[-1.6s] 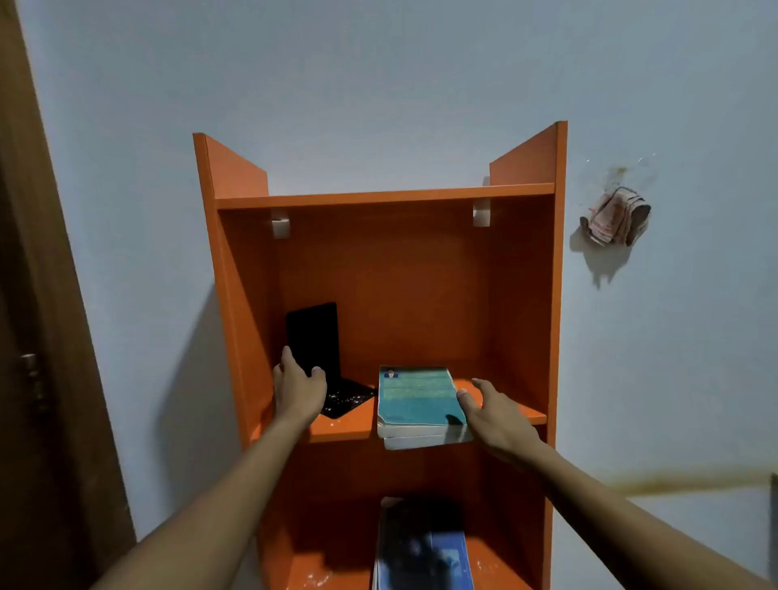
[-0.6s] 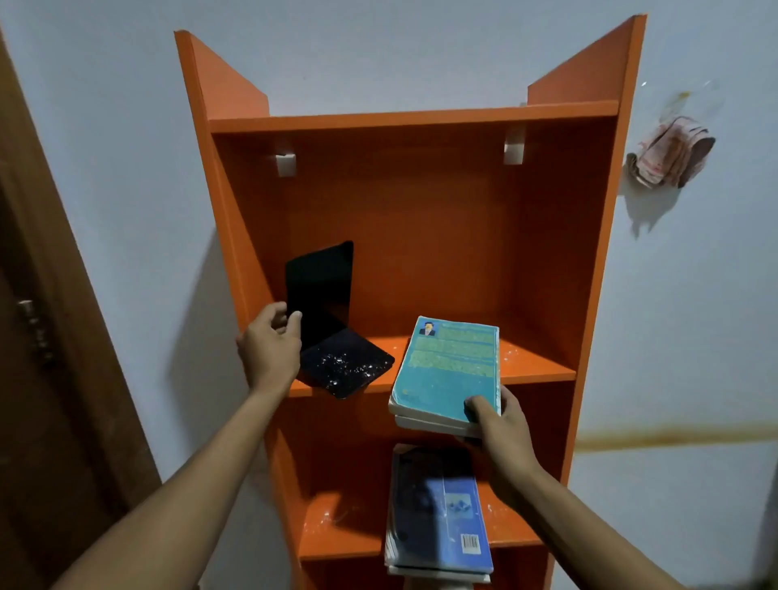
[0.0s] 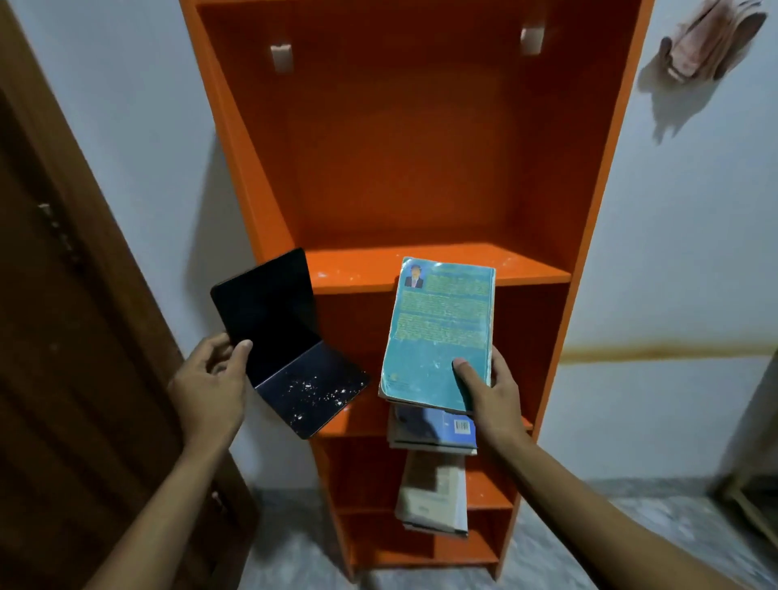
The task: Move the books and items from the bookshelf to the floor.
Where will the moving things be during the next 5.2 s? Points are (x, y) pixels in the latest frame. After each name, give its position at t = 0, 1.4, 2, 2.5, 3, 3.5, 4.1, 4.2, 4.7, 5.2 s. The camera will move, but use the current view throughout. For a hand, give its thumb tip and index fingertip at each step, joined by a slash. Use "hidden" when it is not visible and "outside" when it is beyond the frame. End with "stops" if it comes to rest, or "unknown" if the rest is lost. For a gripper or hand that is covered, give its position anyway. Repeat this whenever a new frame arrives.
black metal bookend: (288, 350) outside outside outside stops
book stack with teal cover: (439, 335) outside outside outside stops
book stack with blue cover: (433, 429) (433, 429) (433, 429) (433, 429) (433, 429) (426, 444) (442, 498) (443, 517) outside outside
book stack with beige cover: (433, 491) (433, 491) (433, 491) (433, 491) (433, 491) (432, 489) (429, 512) (429, 516) (419, 578) outside
left hand: (245, 342)/(235, 331) outside outside outside/(303, 584) (396, 508)/(371, 491) (421, 520)/(402, 499) (414, 533)/(407, 524) (416, 537)/(410, 528) (397, 588)/(389, 561) outside
right hand: (457, 363)/(465, 342) outside outside (435, 582)/(437, 589) (494, 477)/(484, 475) (462, 462)/(489, 434) (445, 504)/(474, 480) (450, 520)/(475, 496) (464, 578)/(476, 547) outside/(447, 582)

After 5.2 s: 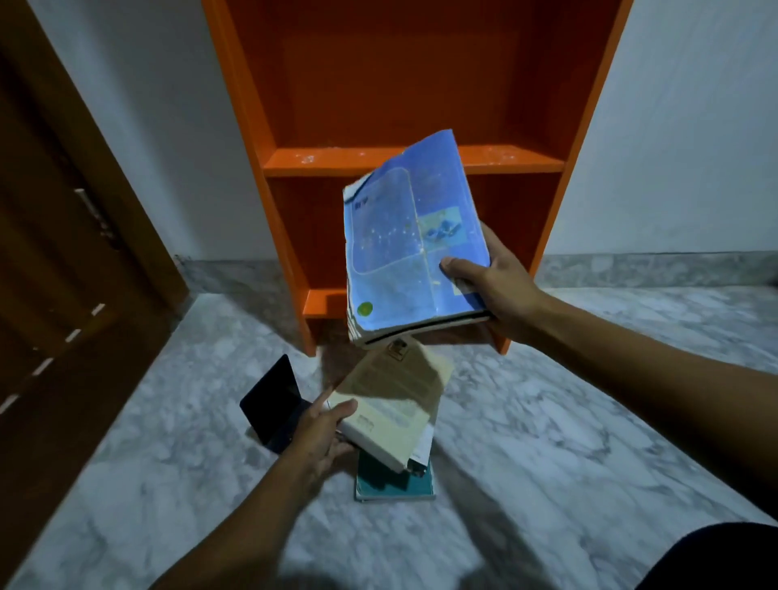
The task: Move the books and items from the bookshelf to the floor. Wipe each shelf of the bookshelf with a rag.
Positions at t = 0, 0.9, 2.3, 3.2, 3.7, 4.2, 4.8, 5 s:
book stack with blue cover: (413, 241) (384, 429) hidden hidden hidden hidden hidden hidden
book stack with beige cover: (391, 401) (334, 478) hidden hidden hidden hidden hidden hidden
left hand: (356, 408)/(347, 390) (306, 415)/(307, 409) outside unknown
right hand: (444, 261)/(452, 218) (423, 451)/(416, 413) outside unknown

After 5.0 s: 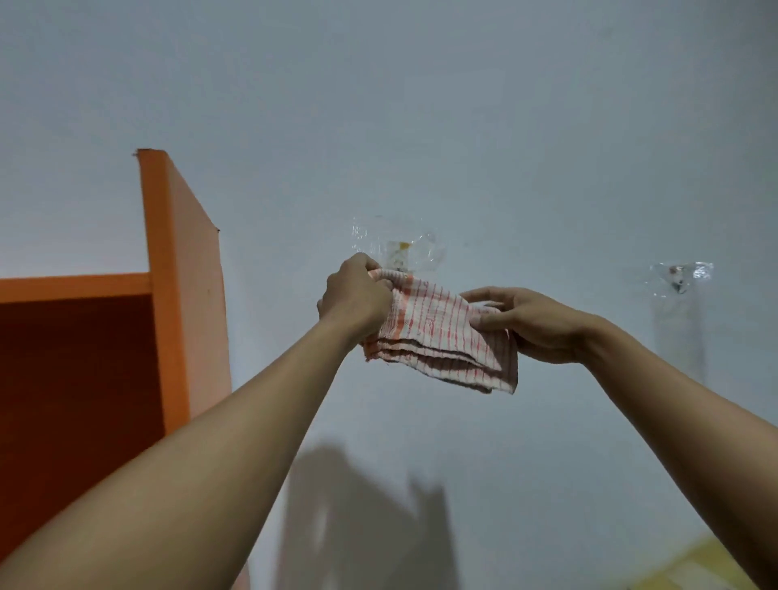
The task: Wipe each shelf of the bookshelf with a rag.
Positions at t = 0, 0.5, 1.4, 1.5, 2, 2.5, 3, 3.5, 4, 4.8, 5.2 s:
red-and-white striped rag: (440, 332) outside hidden hidden hidden hidden outside outside outside hidden outside
left hand: (384, 278)/(384, 272) outside/(241, 576) unknown
right hand: (473, 324)/(455, 311) outside unknown

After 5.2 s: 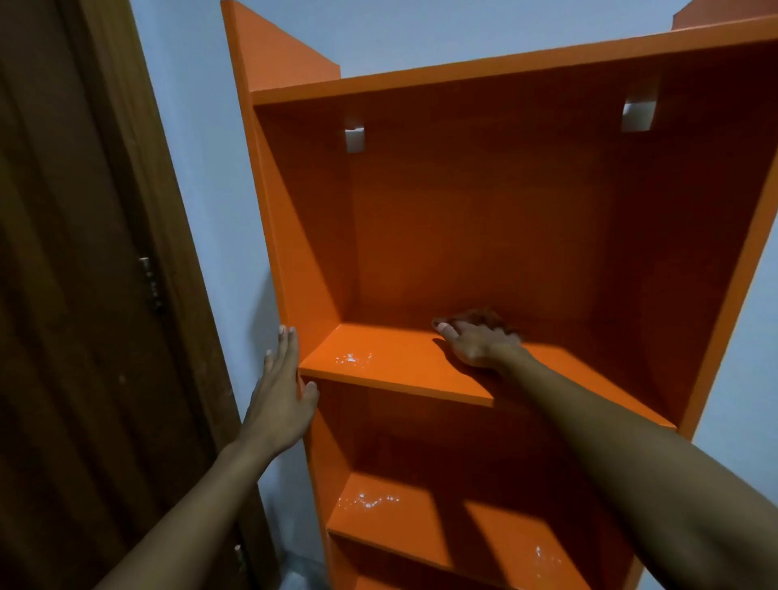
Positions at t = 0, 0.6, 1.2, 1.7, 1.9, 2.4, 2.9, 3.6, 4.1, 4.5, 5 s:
red-and-white striped rag: (472, 322) (323, 394) (352, 316) (313, 360) (304, 401) (362, 394) (564, 432) (536, 516) (469, 562) (502, 512) (434, 521)
left hand: (319, 374)/(287, 325) (298, 377)/(284, 327) (298, 369)/(287, 322) (268, 378)/(285, 324) (275, 376)/(286, 323) (306, 369)/(284, 326) (357, 466)/(350, 422) (420, 574)/(410, 534) (406, 581)/(399, 547) (399, 589)/(397, 549) (393, 547)/(364, 524)
right hand: (443, 324)/(454, 325) (344, 391)/(323, 385) (346, 321)/(339, 320) (320, 378)/(304, 366) (315, 417)/(290, 411) (386, 424)/(374, 417) (587, 463)/(558, 447) (559, 550)/(536, 505) outside/(459, 578) (522, 530)/(507, 504) (435, 553)/(433, 536)

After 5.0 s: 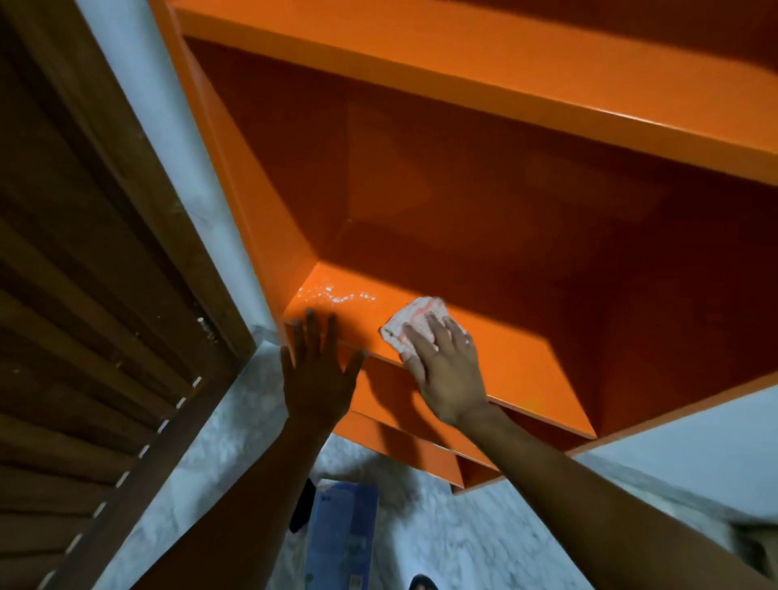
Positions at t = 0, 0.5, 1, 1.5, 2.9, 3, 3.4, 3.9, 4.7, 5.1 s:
red-and-white striped rag: (415, 324) (415, 278) (326, 315) (358, 254) (361, 359) (393, 370) (516, 420) (498, 460) (379, 446) (469, 434)
left hand: (361, 346)/(327, 318) (288, 329)/(260, 290) (298, 326)/(261, 281) (294, 328)/(253, 275) (282, 349)/(259, 301) (288, 347)/(261, 301) (306, 394)/(289, 331) (360, 442)/(351, 391) (358, 409)/(341, 385) (360, 414)/(344, 389)
right hand: (411, 356)/(410, 337) (428, 283)/(410, 266) (332, 343)/(327, 331) (352, 246)/(351, 248) (382, 378)/(368, 374) (416, 389)/(398, 384) (565, 445)/(524, 425) (524, 487)/(504, 459) (400, 455)/(381, 444) (474, 454)/(468, 434)

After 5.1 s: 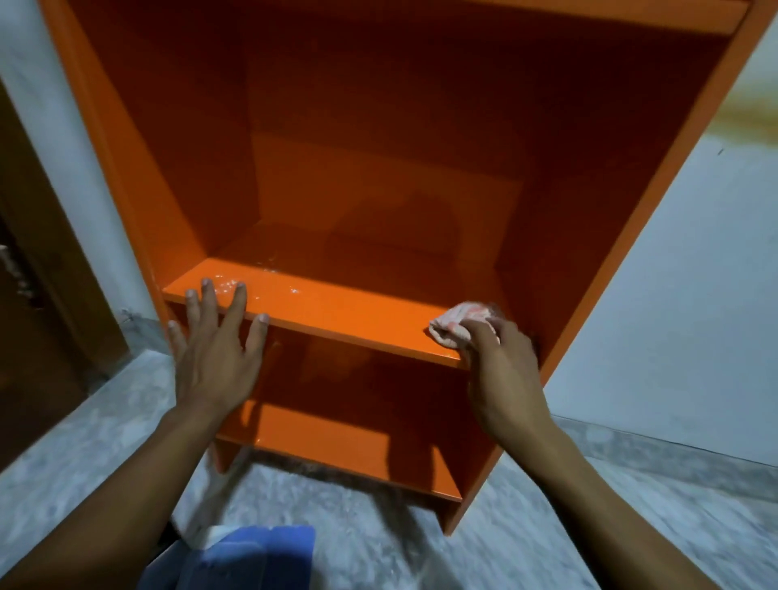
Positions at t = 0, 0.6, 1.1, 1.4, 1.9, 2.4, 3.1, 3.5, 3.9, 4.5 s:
red-and-white striped rag: (461, 325) (429, 283) (335, 286) (252, 334) (433, 312) (327, 234) (198, 329) (293, 235) (254, 230) (161, 294)
left hand: (263, 315)/(236, 281) (264, 314)/(238, 282) (259, 319)/(237, 282) (214, 319)/(185, 287) (228, 318)/(187, 285) (185, 299)/(143, 238) (152, 280)/(120, 218) (147, 290)/(129, 224) (144, 286)/(129, 220) (137, 295)/(136, 224)
right hand: (475, 359)/(459, 327) (454, 307)/(432, 273) (321, 301)/(324, 284) (282, 341)/(242, 328) (416, 329)/(418, 323) (347, 249)/(329, 237) (230, 328)/(200, 329) (296, 218)/(302, 221) (236, 239)/(239, 238) (172, 344)/(160, 341)

